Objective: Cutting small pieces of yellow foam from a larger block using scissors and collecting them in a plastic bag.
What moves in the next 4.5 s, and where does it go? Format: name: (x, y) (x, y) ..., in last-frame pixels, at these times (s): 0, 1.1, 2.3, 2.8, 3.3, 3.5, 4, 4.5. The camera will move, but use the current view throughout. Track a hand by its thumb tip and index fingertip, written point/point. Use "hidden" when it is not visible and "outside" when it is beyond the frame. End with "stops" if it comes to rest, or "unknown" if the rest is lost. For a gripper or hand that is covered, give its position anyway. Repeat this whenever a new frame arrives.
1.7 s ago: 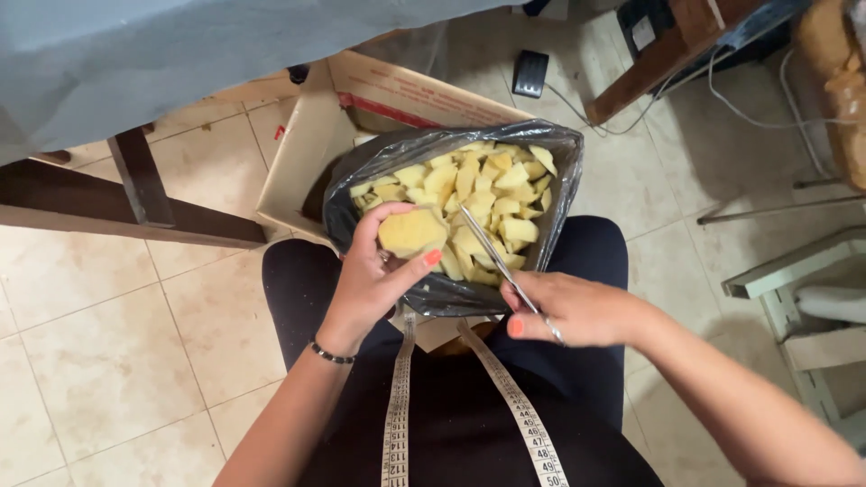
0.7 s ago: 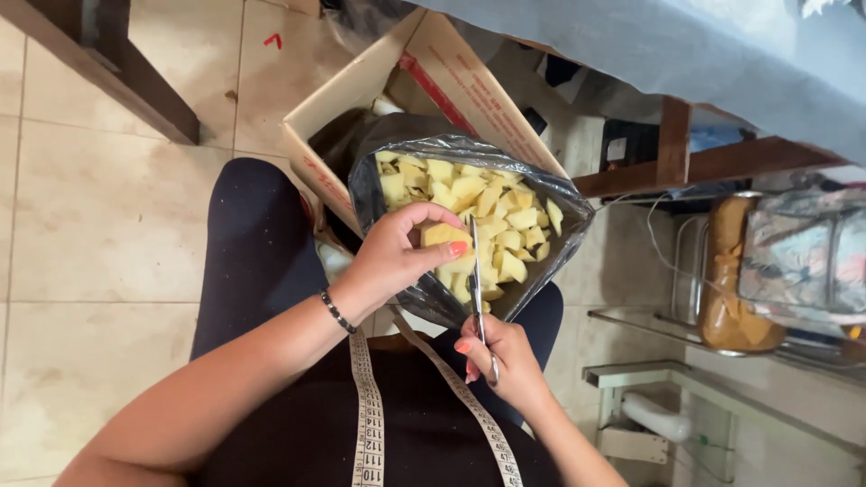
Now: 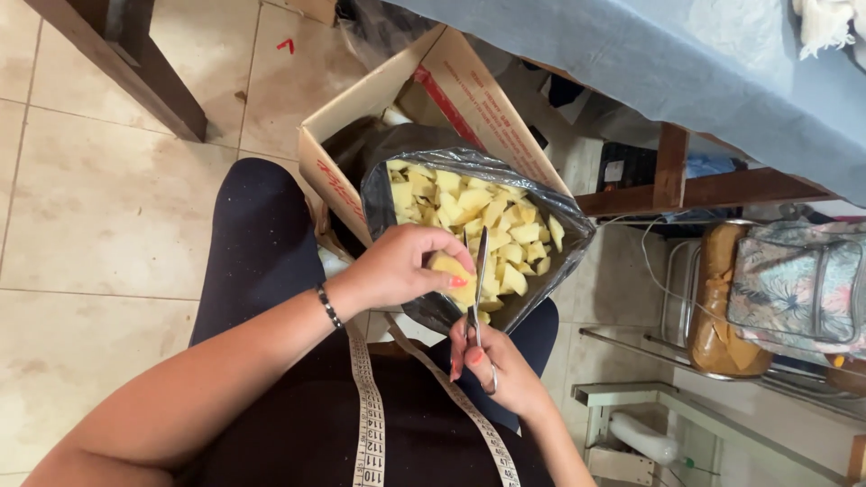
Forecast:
metal scissors: (478, 308) (484, 335) (492, 323) (468, 311) (458, 298) (456, 298) (464, 311) (542, 325)
yellow foam chunk: (453, 277) (471, 287) (448, 241) (449, 264) (439, 250) (437, 249) (433, 223) hidden
left hand: (461, 282)/(472, 269) (464, 295)/(479, 270) (453, 261)/(461, 222) (448, 274)/(464, 253) (428, 255)/(451, 243) (423, 250)/(452, 241) (428, 240)/(450, 202) (446, 305)/(430, 268)
right hand: (472, 352)/(463, 359) (445, 374)/(483, 335) (489, 374)/(459, 359) (441, 349)/(464, 353) (440, 325)/(450, 356) (435, 329)/(447, 354) (455, 351)/(457, 362) (514, 365)/(501, 361)

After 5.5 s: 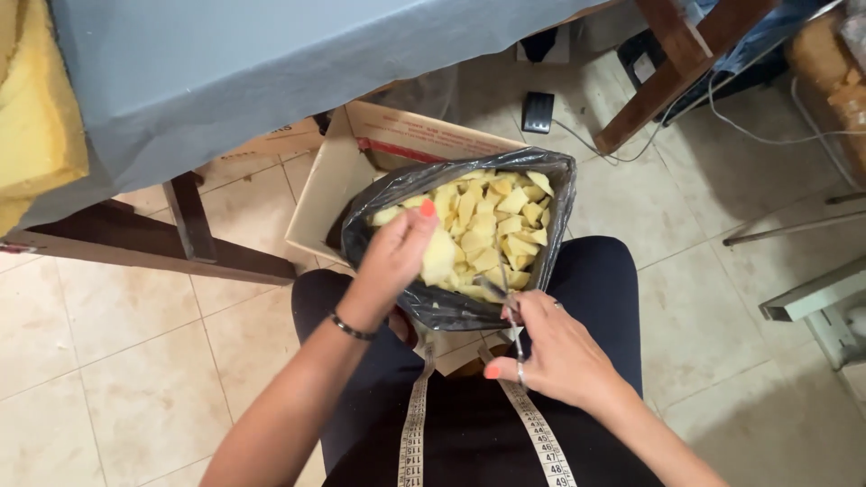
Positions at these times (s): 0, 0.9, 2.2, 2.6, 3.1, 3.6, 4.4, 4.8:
metal scissors: (511, 314) (491, 311) (484, 306) (497, 311) (484, 316) (484, 303) (486, 295) (516, 322)
pale yellow foam piece: (436, 254) (458, 273) (451, 272) (427, 251) (455, 280) (454, 266) (432, 255) hidden
left hand: (431, 213)/(442, 239) (465, 285)/(463, 265) (447, 277)/(443, 253) (423, 260)/(420, 227) (461, 288)/(455, 268) (451, 271)/(461, 259) (429, 264)/(436, 244) (441, 288)/(452, 258)
right hand: (489, 368)/(514, 323) (472, 361)/(504, 337) (471, 340)/(490, 362) (501, 342)/(500, 368) (465, 361)/(482, 348) (473, 337)/(488, 358) (480, 336)/(497, 346) (507, 378)/(541, 344)

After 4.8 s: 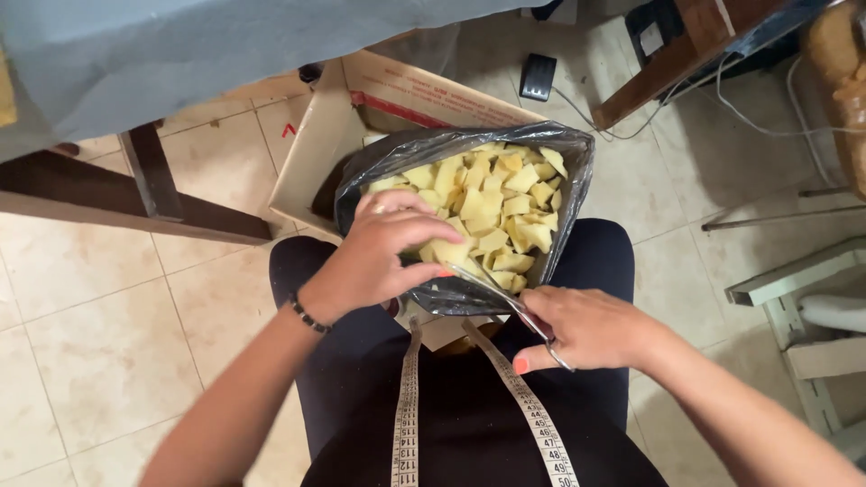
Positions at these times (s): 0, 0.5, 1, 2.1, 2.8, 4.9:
metal scissors: (517, 308) (518, 287) (497, 268) outside stops
left hand: (443, 271)/(457, 240) (474, 263)/(479, 241) (454, 240)/(447, 258) (439, 224)/(452, 212) (342, 221)/(344, 100) (422, 399)/(439, 403)
right hand: (506, 367)/(539, 330) (505, 328)/(547, 308) (489, 317)/(515, 321) outside (624, 169)/(601, 84) (708, 351)/(722, 305)

